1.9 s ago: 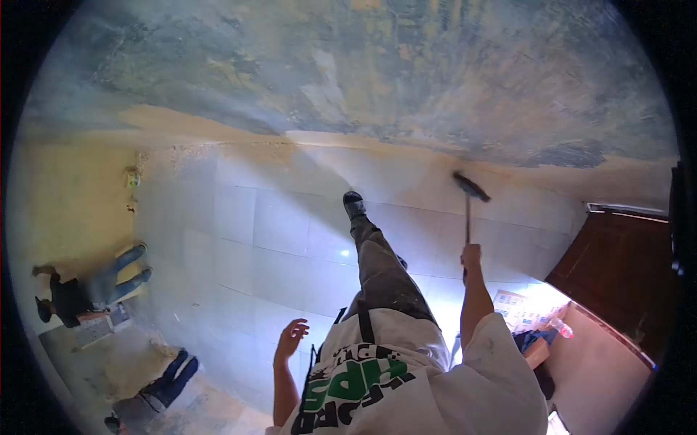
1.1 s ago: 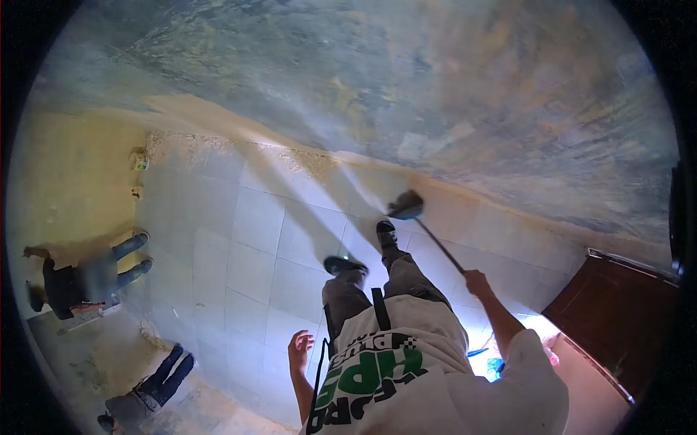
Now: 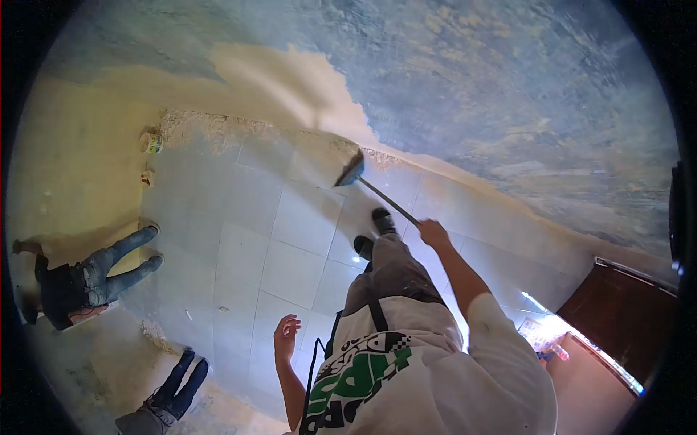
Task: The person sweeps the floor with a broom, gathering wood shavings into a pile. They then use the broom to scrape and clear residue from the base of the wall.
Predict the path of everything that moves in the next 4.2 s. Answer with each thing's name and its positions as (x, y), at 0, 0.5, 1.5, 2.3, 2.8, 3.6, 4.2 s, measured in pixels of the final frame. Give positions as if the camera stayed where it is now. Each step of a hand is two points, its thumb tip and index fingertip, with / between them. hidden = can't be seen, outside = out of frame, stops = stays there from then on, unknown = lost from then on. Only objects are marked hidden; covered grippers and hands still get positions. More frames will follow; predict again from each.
long-handled broom with blue head and dark bristles: (374, 189) (462, 223) (385, 206) (351, 175) (305, 158) (391, 183) (316, 160)
left hand: (295, 323)/(296, 318) (267, 277)/(268, 273) (203, 188)/(208, 187) (222, 168)/(226, 167) (223, 164)/(218, 164) (334, 175)/(325, 179) (227, 171)/(218, 177)
right hand: (420, 229)/(422, 230) (434, 255)/(440, 257) (388, 271)/(393, 265) (298, 173)/(308, 181) (257, 156)/(251, 155) (358, 178)/(350, 179) (256, 165)/(250, 168)

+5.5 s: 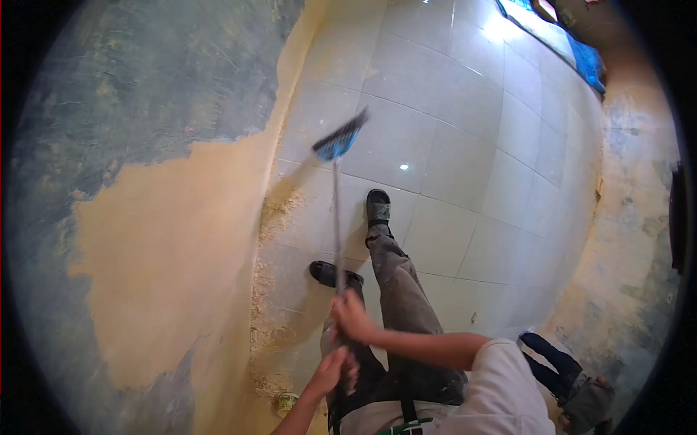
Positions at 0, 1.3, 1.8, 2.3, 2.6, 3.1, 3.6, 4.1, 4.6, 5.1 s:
long-handled broom with blue head and dark bristles: (337, 201) (399, 229) (539, 183) (508, 242) (560, 207) (626, 226) (630, 147) (608, 100) (573, 77) (572, 84)
left hand: (343, 350)/(350, 359) (408, 252)/(405, 249) (351, 401)/(353, 403) (471, 292)/(467, 292) (477, 283)/(473, 280) (500, 202)/(496, 201) (567, 175)/(561, 179) (600, 182)/(597, 187) (578, 162)/(574, 165) (565, 166)/(562, 165)
right hand: (336, 300)/(339, 304) (481, 253)/(470, 242) (558, 228)/(557, 226) (543, 271)/(539, 265) (585, 262)/(585, 268) (624, 261)/(623, 259) (639, 174)/(637, 176) (618, 116)/(617, 119) (591, 108)/(591, 110) (609, 128)/(611, 130)

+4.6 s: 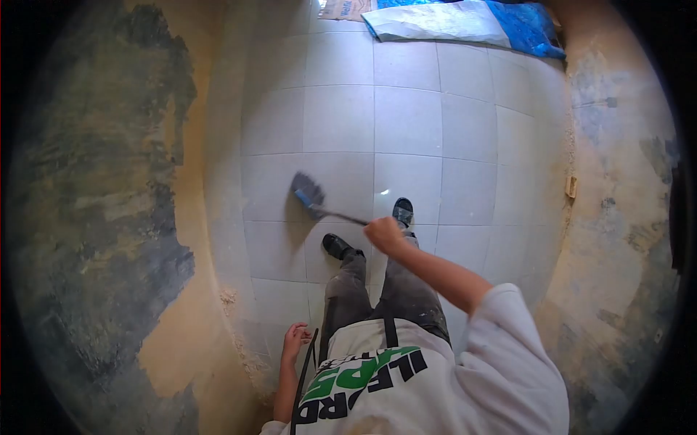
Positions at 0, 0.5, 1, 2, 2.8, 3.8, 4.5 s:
long-handled broom with blue head and dark bristles: (328, 213) (329, 223) (527, 101) (490, 73) (252, 159) (223, 165) (318, 12)
left hand: (302, 329)/(307, 326) (285, 334)/(288, 330) (324, 293)/(328, 289) (352, 283)/(355, 281) (279, 284)/(283, 281) (276, 294)/(279, 290) (264, 260)/(268, 258)
right hand: (376, 232)/(378, 235) (425, 243)/(433, 241) (554, 136)/(553, 140) (548, 90)/(555, 94) (323, 126)/(333, 119) (277, 119)/(286, 112) (353, 3)/(363, 2)

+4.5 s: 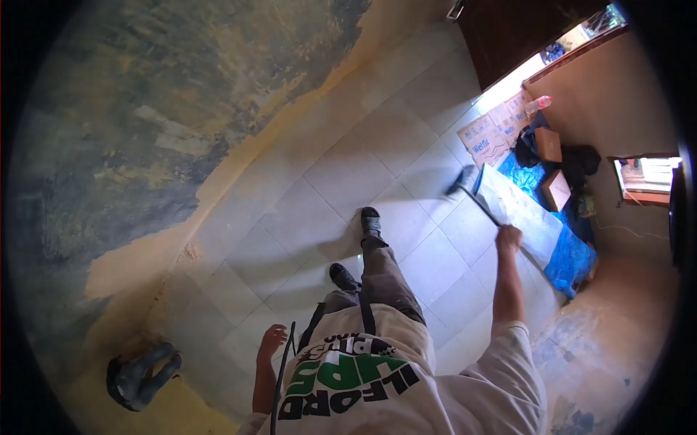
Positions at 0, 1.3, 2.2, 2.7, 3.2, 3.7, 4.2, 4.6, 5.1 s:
long-handled broom with blue head and dark bristles: (475, 200) (294, 164) (316, 170) (213, 256) (250, 169) (166, 286) (208, 262) (184, 310) (199, 271)
left hand: (282, 329)/(285, 328) (325, 328)/(327, 323) (237, 335)/(239, 330) (284, 366)/(287, 364) (242, 358)/(244, 354) (211, 359)/(212, 355) (216, 371)/(219, 370) (198, 371)/(199, 368) (203, 371)/(205, 370)
right hand: (497, 229)/(502, 234) (354, 146)/(367, 144) (339, 170)/(344, 172) (253, 235)/(262, 229) (275, 170)/(282, 169) (187, 261)/(193, 255) (229, 277)/(239, 275) (205, 305)/(209, 303) (222, 288)/(233, 287)

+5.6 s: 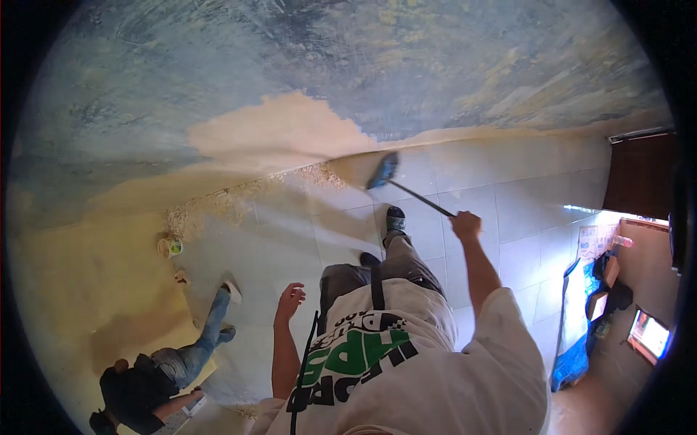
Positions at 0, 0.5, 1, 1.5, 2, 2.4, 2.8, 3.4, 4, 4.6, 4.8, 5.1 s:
long-handled broom with blue head and dark bristles: (405, 190) (415, 201) (397, 185) (350, 197) (425, 188) (305, 208) (397, 208) (353, 200) (334, 213) (430, 192) (386, 191) (273, 214)
left hand: (300, 291)/(303, 287) (266, 294)/(269, 292) (238, 311)/(242, 309) (243, 279)/(247, 277) (237, 302)/(240, 300) (250, 295)/(254, 294) (253, 287)/(257, 285) (251, 299)/(254, 297) (261, 295)/(265, 293) (225, 290)/(229, 287) (215, 301)/(218, 299) (212, 295)/(215, 293)
right hand: (451, 219)/(462, 222) (465, 252)/(477, 261) (388, 227)/(390, 231) (379, 267)/(382, 272) (394, 225)/(395, 227) (339, 257)/(345, 260) (426, 269)/(429, 268) (371, 234)/(372, 235) (405, 252)/(411, 251) (415, 228)/(412, 229) (376, 225)/(373, 229) (298, 256)/(302, 255)

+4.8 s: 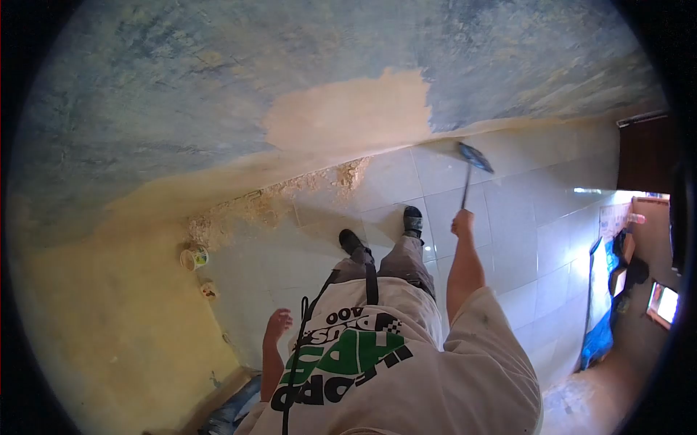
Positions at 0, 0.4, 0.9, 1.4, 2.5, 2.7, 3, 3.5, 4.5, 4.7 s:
long-handled broom with blue head and dark bristles: (468, 177) (355, 207) (428, 207) (422, 190) (448, 175) (369, 187) (301, 210) (358, 219) (330, 239) (394, 247)
left hand: (286, 314)/(289, 311) (273, 307)/(276, 305) (279, 262)/(283, 260) (297, 326)/(299, 324) (290, 306)/(293, 303) (274, 311)/(277, 308) (256, 308)/(260, 306) (245, 285)/(248, 283) (261, 290)/(265, 288) (270, 287)/(274, 286)
right hand: (460, 212)/(459, 215) (391, 250)/(392, 249) (471, 262)/(473, 259) (452, 221)/(452, 219) (451, 217)/(454, 221) (382, 232)/(385, 232) (328, 248)/(334, 246) (403, 269)/(409, 264) (403, 289)/(405, 281) (456, 311)/(459, 308)

